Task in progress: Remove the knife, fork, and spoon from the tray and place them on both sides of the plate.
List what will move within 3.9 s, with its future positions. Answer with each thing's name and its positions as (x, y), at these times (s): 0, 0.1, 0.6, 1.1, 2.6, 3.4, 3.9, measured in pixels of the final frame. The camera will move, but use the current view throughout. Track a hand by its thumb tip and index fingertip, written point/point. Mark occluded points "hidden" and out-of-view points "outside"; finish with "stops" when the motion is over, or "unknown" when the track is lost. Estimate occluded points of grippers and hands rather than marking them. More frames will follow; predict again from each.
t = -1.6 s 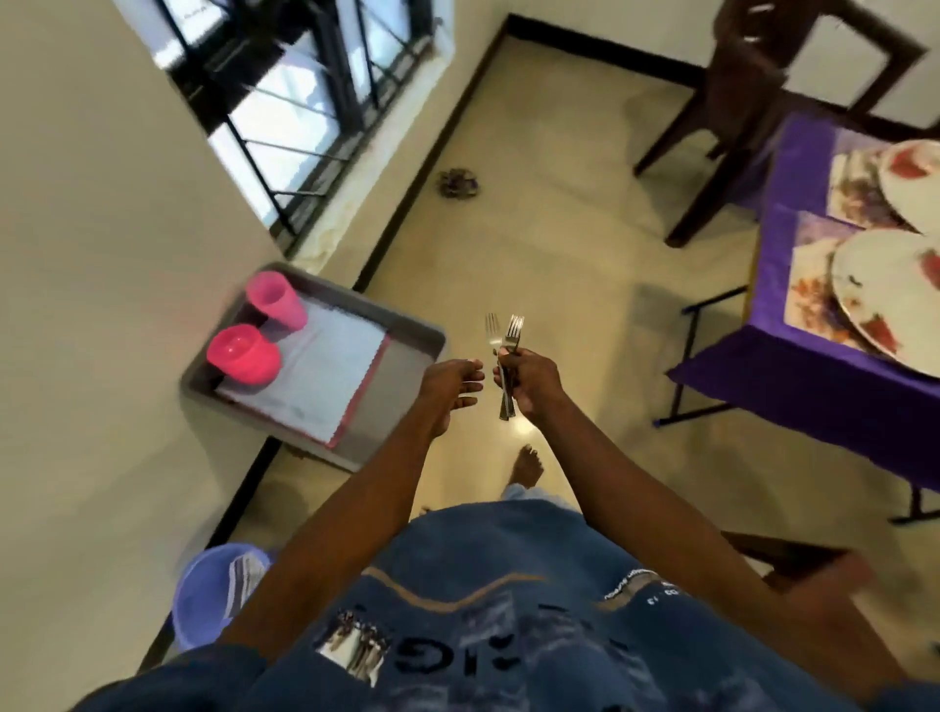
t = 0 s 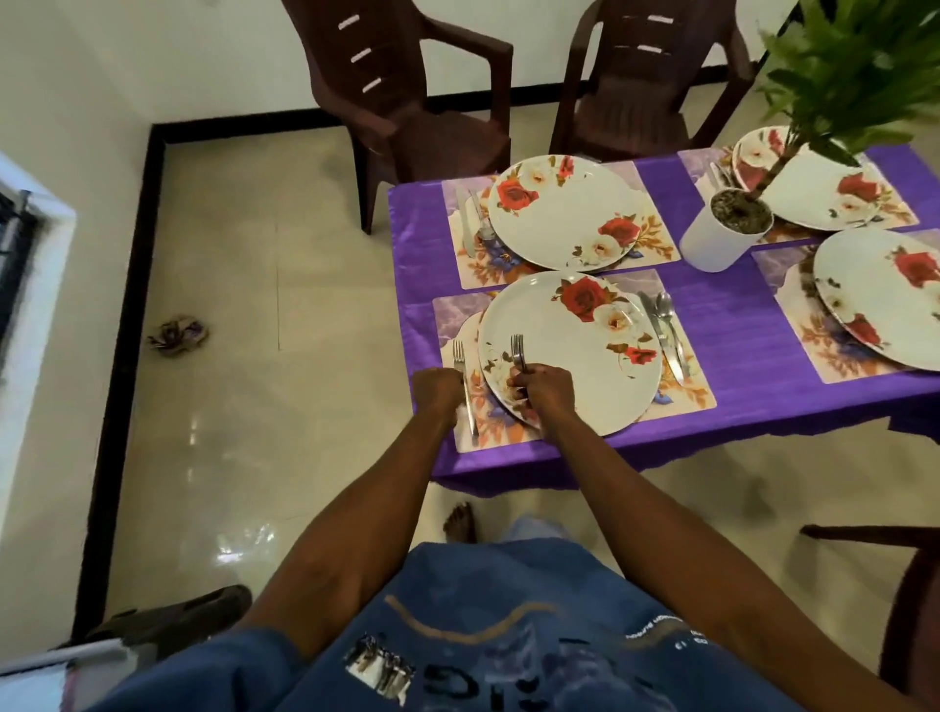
metal fork: (521, 379) (521, 370) (524, 357) (530, 361) (876, 302) (885, 293) (889, 297)
left hand: (455, 374)/(458, 375) (457, 381)/(463, 384) (462, 367)/(464, 374) (448, 348)/(451, 360) (807, 308)/(823, 304) (811, 313)/(797, 319) (810, 316)/(795, 322)
right hand: (515, 383)/(514, 374) (514, 373)/(511, 363) (515, 354)/(512, 350) (518, 358)/(510, 357) (875, 297)/(861, 299) (888, 284)/(866, 293) (898, 293)/(878, 298)

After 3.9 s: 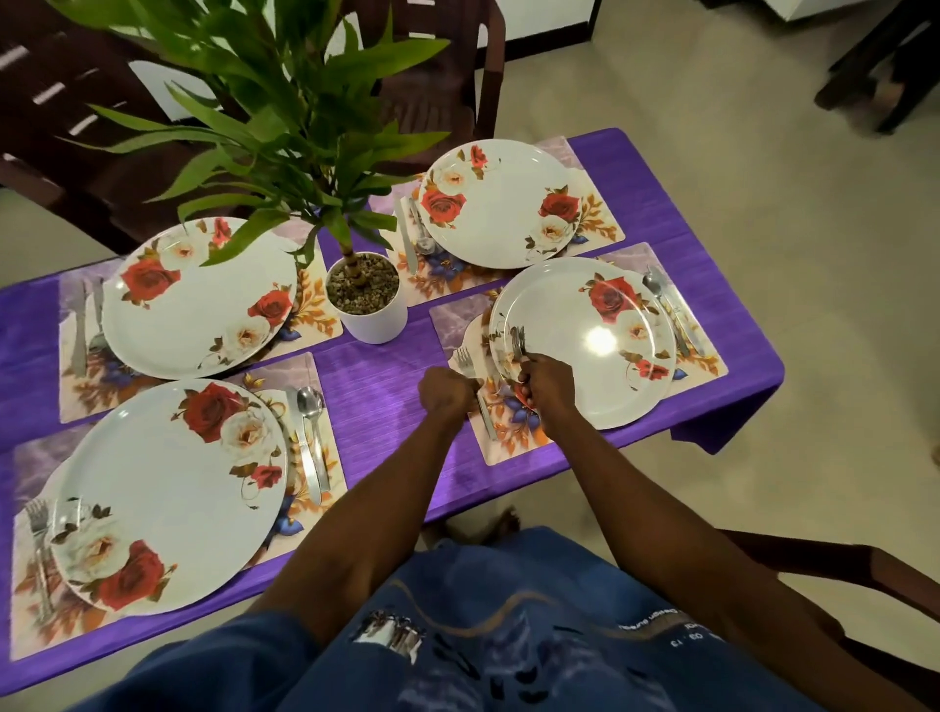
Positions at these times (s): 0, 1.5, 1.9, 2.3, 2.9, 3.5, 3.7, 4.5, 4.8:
metal fork: hidden hidden hidden hidden (861, 214) (722, 102) (670, 69) (572, 33) (539, 81)
metal fork: (523, 367) (815, 353) (810, 345) (793, 307) (873, 207) (748, 88) (694, 61) (571, 22) (527, 50)
left hand: (482, 382)/(468, 390) (794, 318)/(767, 345) (797, 300)/(780, 325) (793, 252)/(788, 273) (868, 201)/(861, 211) (731, 103)/(731, 96) (680, 77)/(682, 62) (565, 27)/(566, 15) (539, 78)/(536, 70)
right hand: (529, 362)/(514, 369) (807, 352)/(812, 350) (808, 342)/(808, 336) (789, 300)/(791, 300) (864, 203)/(863, 202) (746, 89)/(740, 92) (693, 64)/(691, 62) (563, 23)/(563, 21) (527, 49)/(526, 54)

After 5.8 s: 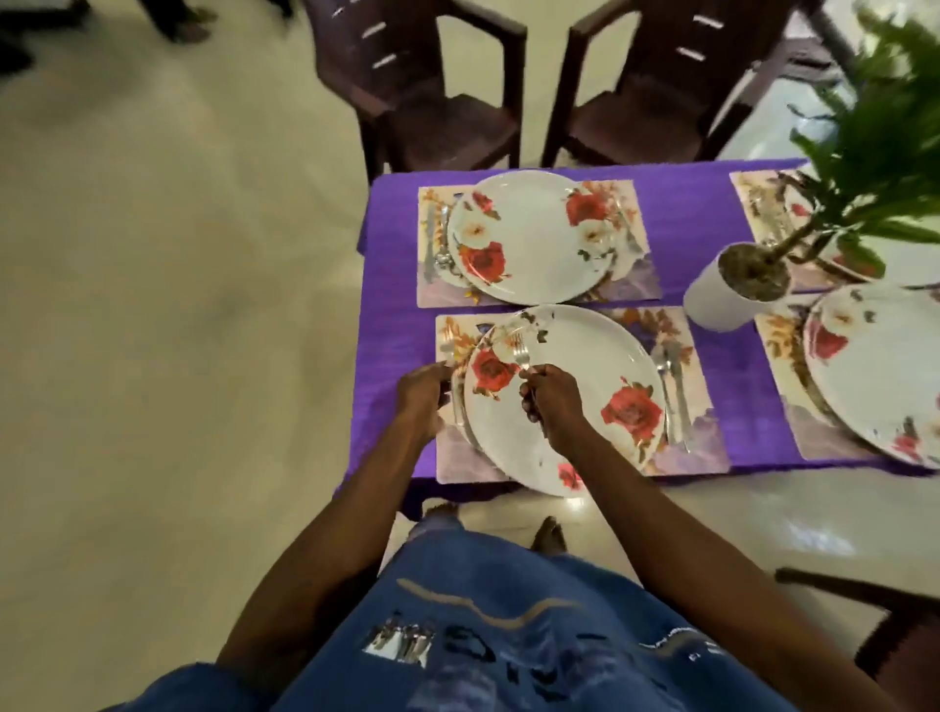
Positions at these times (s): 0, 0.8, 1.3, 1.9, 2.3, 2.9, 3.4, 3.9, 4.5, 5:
metal fork: (448, 374) (455, 415) (455, 419) (455, 419) (455, 419) (455, 419) (455, 419) (455, 419) hidden hidden
metal fork: (532, 386) (546, 403) (555, 410) (644, 394) (806, 390) (827, 394) (820, 392) (823, 389) (823, 389) hidden
left hand: (455, 371)/(457, 370) (450, 408)/(449, 411) (447, 409)/(447, 413) (557, 367)/(555, 375) (745, 376)/(746, 392) (794, 386)/(807, 390) (795, 388)/(796, 391) (797, 381)/(792, 388) outside outside
right hand: (529, 384)/(520, 379) (549, 403)/(538, 402) (555, 405)/(545, 401) (636, 409)/(625, 401) (799, 413)/(784, 408) (870, 390)/(863, 397) (880, 386)/(869, 386) (892, 394)/(884, 392) outside outside

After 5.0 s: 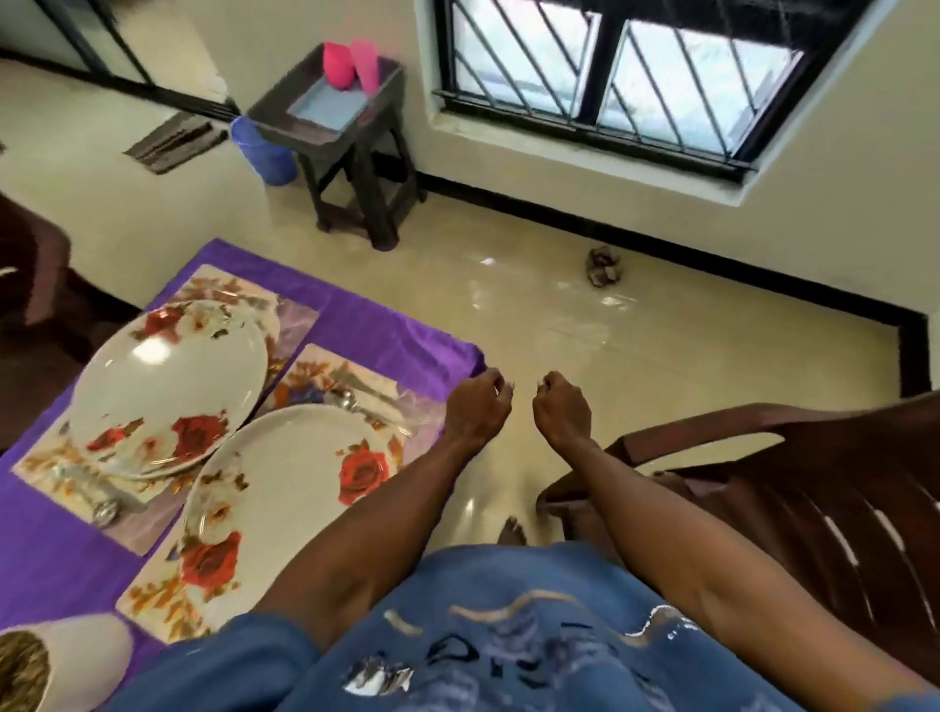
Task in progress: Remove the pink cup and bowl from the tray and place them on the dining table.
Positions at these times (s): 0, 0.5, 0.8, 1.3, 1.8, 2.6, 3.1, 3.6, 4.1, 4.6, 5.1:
stack of pink cups: (366, 66) (366, 66) (366, 66) (366, 66) (366, 66) (366, 66) (366, 66) (366, 65) (355, 48) (288, 40) (221, 105)
left hand: (509, 381)/(499, 391) (564, 308)/(554, 313) (544, 270)/(541, 273) (514, 181)/(510, 187) (420, 126)/(420, 135) (325, 66)/(326, 75) (320, 52)/(324, 60) (329, 59)/(333, 64) (324, 53)/(330, 58) (308, 44)/(282, 36) (233, 81)/(201, 110)
right hand: (546, 384)/(544, 392) (603, 314)/(600, 323) (607, 273)/(606, 273) (561, 180)/(556, 186) (467, 94)/(463, 102) (366, 41)/(367, 50) (366, 38)/(372, 44) (370, 58)/(375, 68) (360, 39)/(364, 48) (292, 28)/(294, 38) (180, 74)/(202, 94)

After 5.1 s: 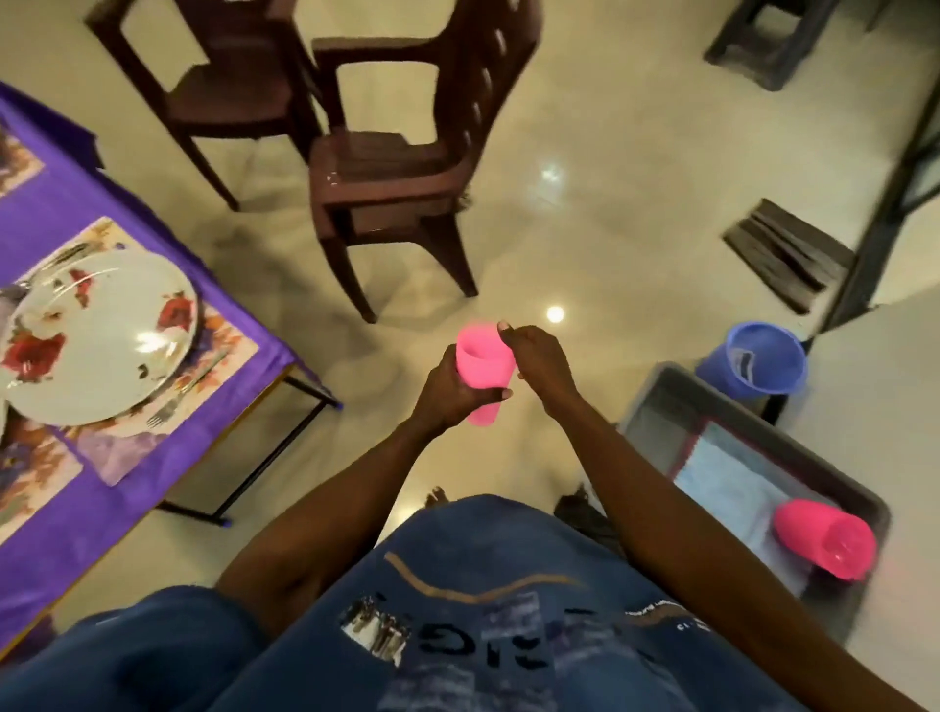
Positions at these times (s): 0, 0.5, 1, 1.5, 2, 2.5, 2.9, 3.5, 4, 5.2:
stack of pink cups: (485, 371) (271, 346) (217, 265) (171, 219) (53, 238) outside outside (22, 258) (23, 266) (7, 224)
left hand: (513, 394)/(481, 343) (274, 321)/(246, 317) (189, 221)/(193, 238) (136, 180)/(138, 203) (2, 206)/(47, 235) outside outside outside outside outside
right hand: (501, 322)/(502, 346) (235, 287)/(257, 301) (174, 222)/(180, 224) (125, 180)/(123, 175) outside outside outside outside outside outside

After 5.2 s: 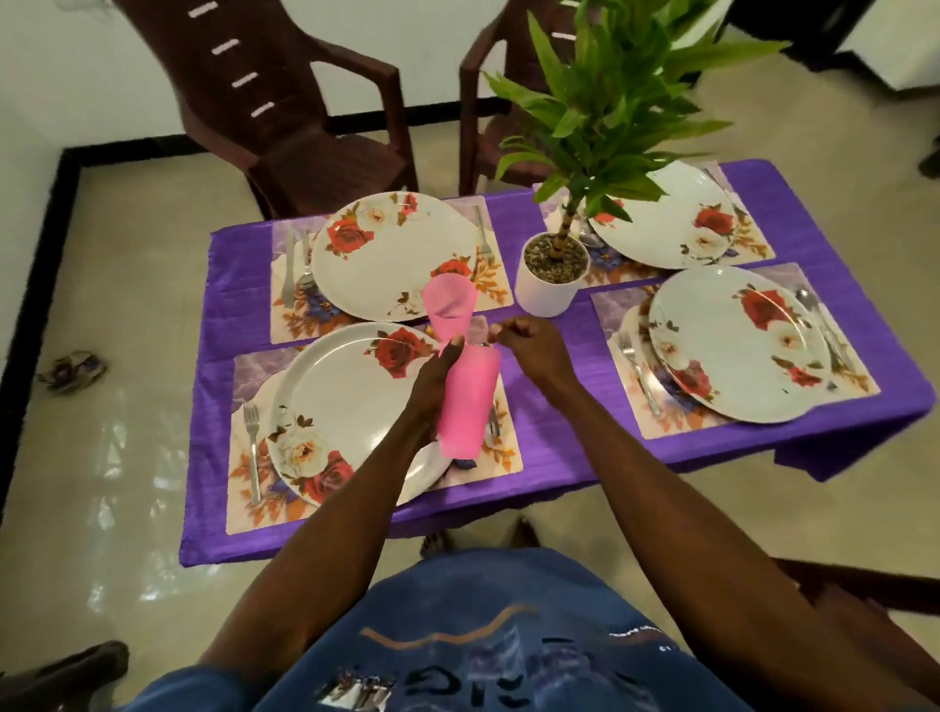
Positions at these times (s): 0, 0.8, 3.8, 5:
stack of pink cups: (468, 399) (723, 413) (857, 298) outside
left hand: (470, 339)/(482, 357) (749, 362)/(743, 371) (889, 245)/(865, 272) outside
right hand: (493, 332)/(494, 344) (752, 373)/(742, 369) (873, 254)/(885, 250) outside

